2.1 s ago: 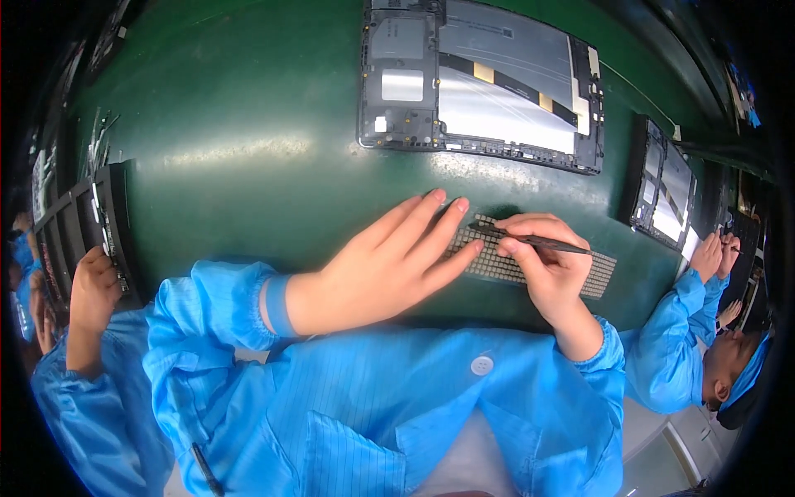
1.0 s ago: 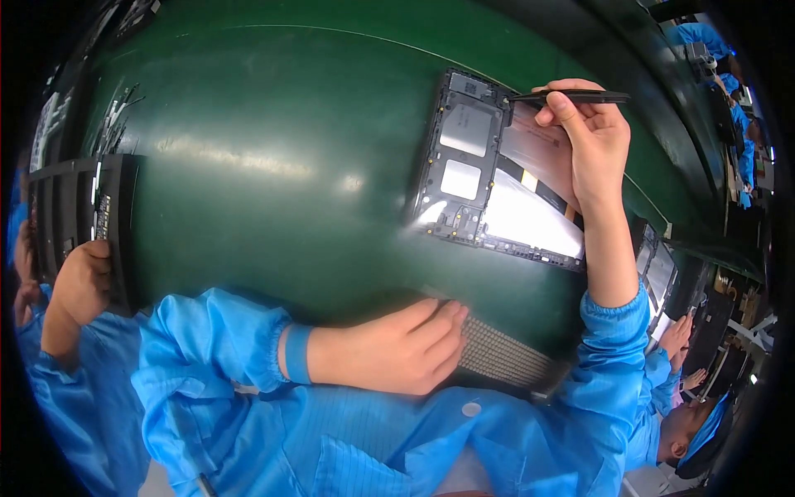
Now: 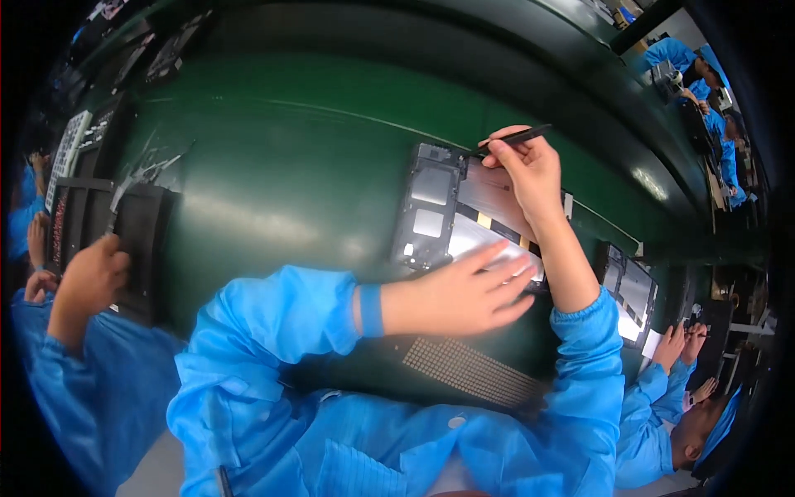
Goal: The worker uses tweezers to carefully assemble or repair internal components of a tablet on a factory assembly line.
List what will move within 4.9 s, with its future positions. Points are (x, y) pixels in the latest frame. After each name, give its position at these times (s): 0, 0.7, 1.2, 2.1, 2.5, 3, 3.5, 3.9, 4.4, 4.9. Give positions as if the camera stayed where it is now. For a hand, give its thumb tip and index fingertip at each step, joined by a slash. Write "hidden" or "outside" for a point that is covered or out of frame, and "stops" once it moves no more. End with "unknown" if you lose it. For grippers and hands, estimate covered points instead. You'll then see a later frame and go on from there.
black tweezers: (513, 138) (513, 145) (479, 109) (506, 129) (506, 132) (509, 134) (494, 155) (501, 134) stops
left hand: (495, 317)/(527, 303) (499, 302)/(531, 280) (498, 302)/(528, 278) (497, 298)/(529, 280) (497, 299)/(530, 281) (498, 300)/(533, 281) (460, 261)/(478, 246) (429, 170)/(445, 160) (427, 169)/(438, 160) (429, 176)/(444, 164)
right hand: (494, 142)/(494, 137) (495, 151)/(495, 143) (472, 125)/(474, 121) (488, 140)/(488, 132) (487, 141)/(489, 134) (488, 143)/(490, 136) (475, 166)/(485, 155) (481, 149)/(486, 142) (474, 152)/(480, 147) (475, 151)/(480, 144)

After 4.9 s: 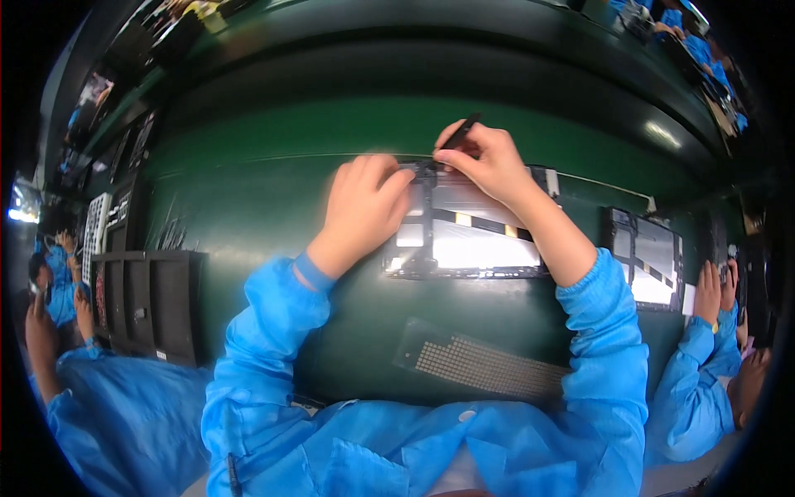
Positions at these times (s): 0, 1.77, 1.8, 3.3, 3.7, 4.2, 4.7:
black tweezers: (457, 135) (565, 209) (575, 211) (535, 280) (642, 286) (673, 280) (526, 311)
open tablet frame: (467, 220) (311, 120) stops
open tablet frame: (646, 260) (485, 210) stops
clear sheet of small adhesive pads: (484, 368) (518, 353) (519, 354) (517, 338) stops
left hand: (402, 191)/(411, 176) (445, 405)/(488, 364) (446, 406)/(489, 364) (444, 378)/(481, 339) (451, 372)/(471, 342) (447, 368)/(474, 344) (451, 381)/(481, 340)
right hand: (439, 155)/(443, 147) (567, 208)/(581, 191) (575, 207)/(585, 190) (509, 298)/(509, 280) (622, 275)/(631, 266) (667, 269)/(672, 267) (494, 325)/(497, 305)

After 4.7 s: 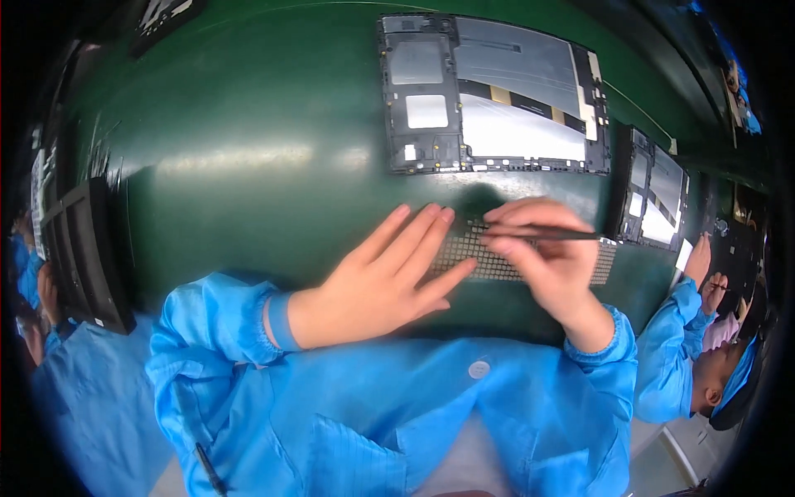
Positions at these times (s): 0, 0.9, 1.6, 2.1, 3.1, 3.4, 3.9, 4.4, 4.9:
black tweezers: (544, 234) (502, 225) (560, 159) (583, 196) (577, 169) (574, 169) (514, 233) (510, 253) (624, 171)
right hand: (497, 244)/(506, 218) (471, 238)/(474, 216) (538, 164)/(543, 144) (526, 205)/(538, 186) (562, 172)/(568, 153) (554, 173)/(560, 156) (484, 244)/(489, 222) (485, 251)/(494, 235) (611, 171)/(617, 160)

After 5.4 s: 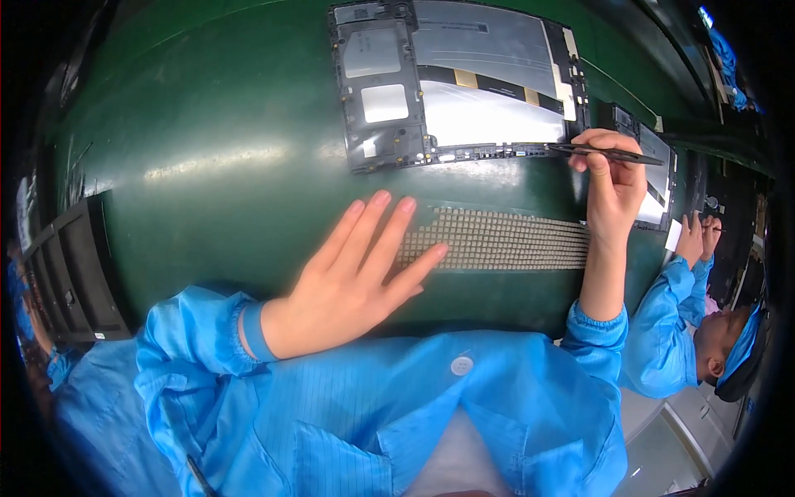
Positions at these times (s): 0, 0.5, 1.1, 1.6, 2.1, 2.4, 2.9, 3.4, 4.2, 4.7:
black tweezers: (606, 153) (525, 230) (493, 233) (612, 153) (616, 157) (600, 207) (501, 229) (536, 174) outside (658, 64)
right hand: (591, 152)/(596, 142) (494, 240)/(502, 215) (465, 240)/(469, 218) (599, 153)/(603, 138) (597, 159)/(603, 145) (562, 203)/(575, 186) (472, 241)/(479, 219) (508, 179)/(511, 158) outside (667, 67)/(656, 49)

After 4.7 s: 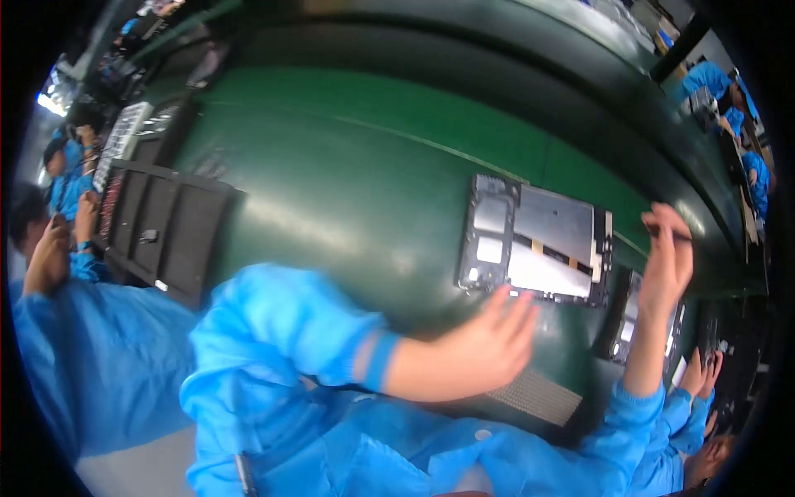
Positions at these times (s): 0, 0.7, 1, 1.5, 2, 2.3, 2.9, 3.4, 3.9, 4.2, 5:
black tweezers: (667, 232) (663, 318) (609, 269) (622, 272) (655, 319) (528, 348) (516, 337) (547, 302) (545, 292) (538, 333) (560, 299)
open tablet frame: (537, 244) (444, 113) (436, 80) (427, 118) stops
open tablet frame: (640, 323) (623, 299) (548, 250) (516, 240) stops
clear sheet of small adhesive pads: (522, 388) (522, 388) (522, 388) (515, 372) (530, 355) (517, 346) stops
left hand: (512, 365)/(529, 343) (419, 182)/(432, 156) (403, 116)/(413, 99) (434, 383)/(469, 367) (445, 386)/(488, 365) (443, 381)/(488, 356) unknown
right hand: (673, 233)/(669, 220) (658, 319)/(667, 321) (594, 266)/(615, 274) (610, 269)/(618, 261) (660, 317)/(653, 307) (510, 352)/(517, 336) (499, 343)/(504, 327) (533, 310)/(540, 294) (531, 296)/(539, 281) (518, 338)/(527, 321) (545, 306)/(553, 289)

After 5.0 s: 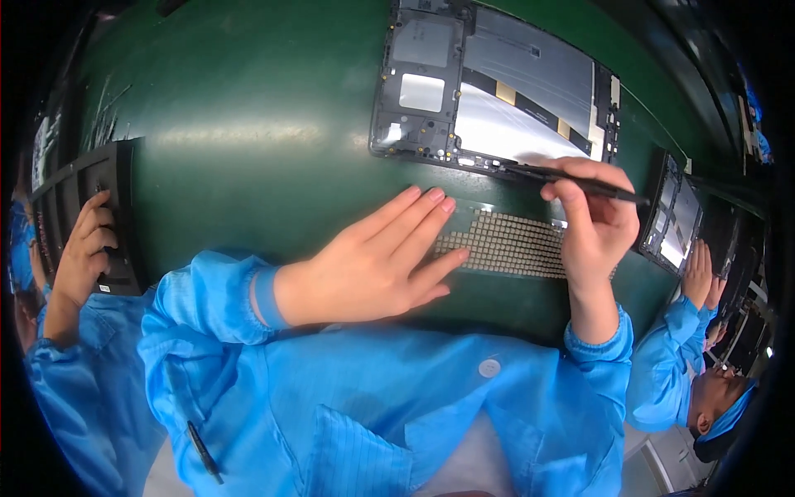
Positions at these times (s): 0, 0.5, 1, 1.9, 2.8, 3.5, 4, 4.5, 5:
black tweezers: (576, 183) (573, 195) (520, 236) (620, 194) (511, 245) (628, 199) (538, 242) (517, 246) (541, 3)
right hand: (554, 191)/(565, 167) (544, 191)/(557, 173) (496, 246)/(504, 224) (606, 192)/(615, 180) (487, 245)/(495, 228) (615, 197)/(625, 187) (513, 248)/(521, 225) (494, 248)/(499, 232) (529, 0)/outside

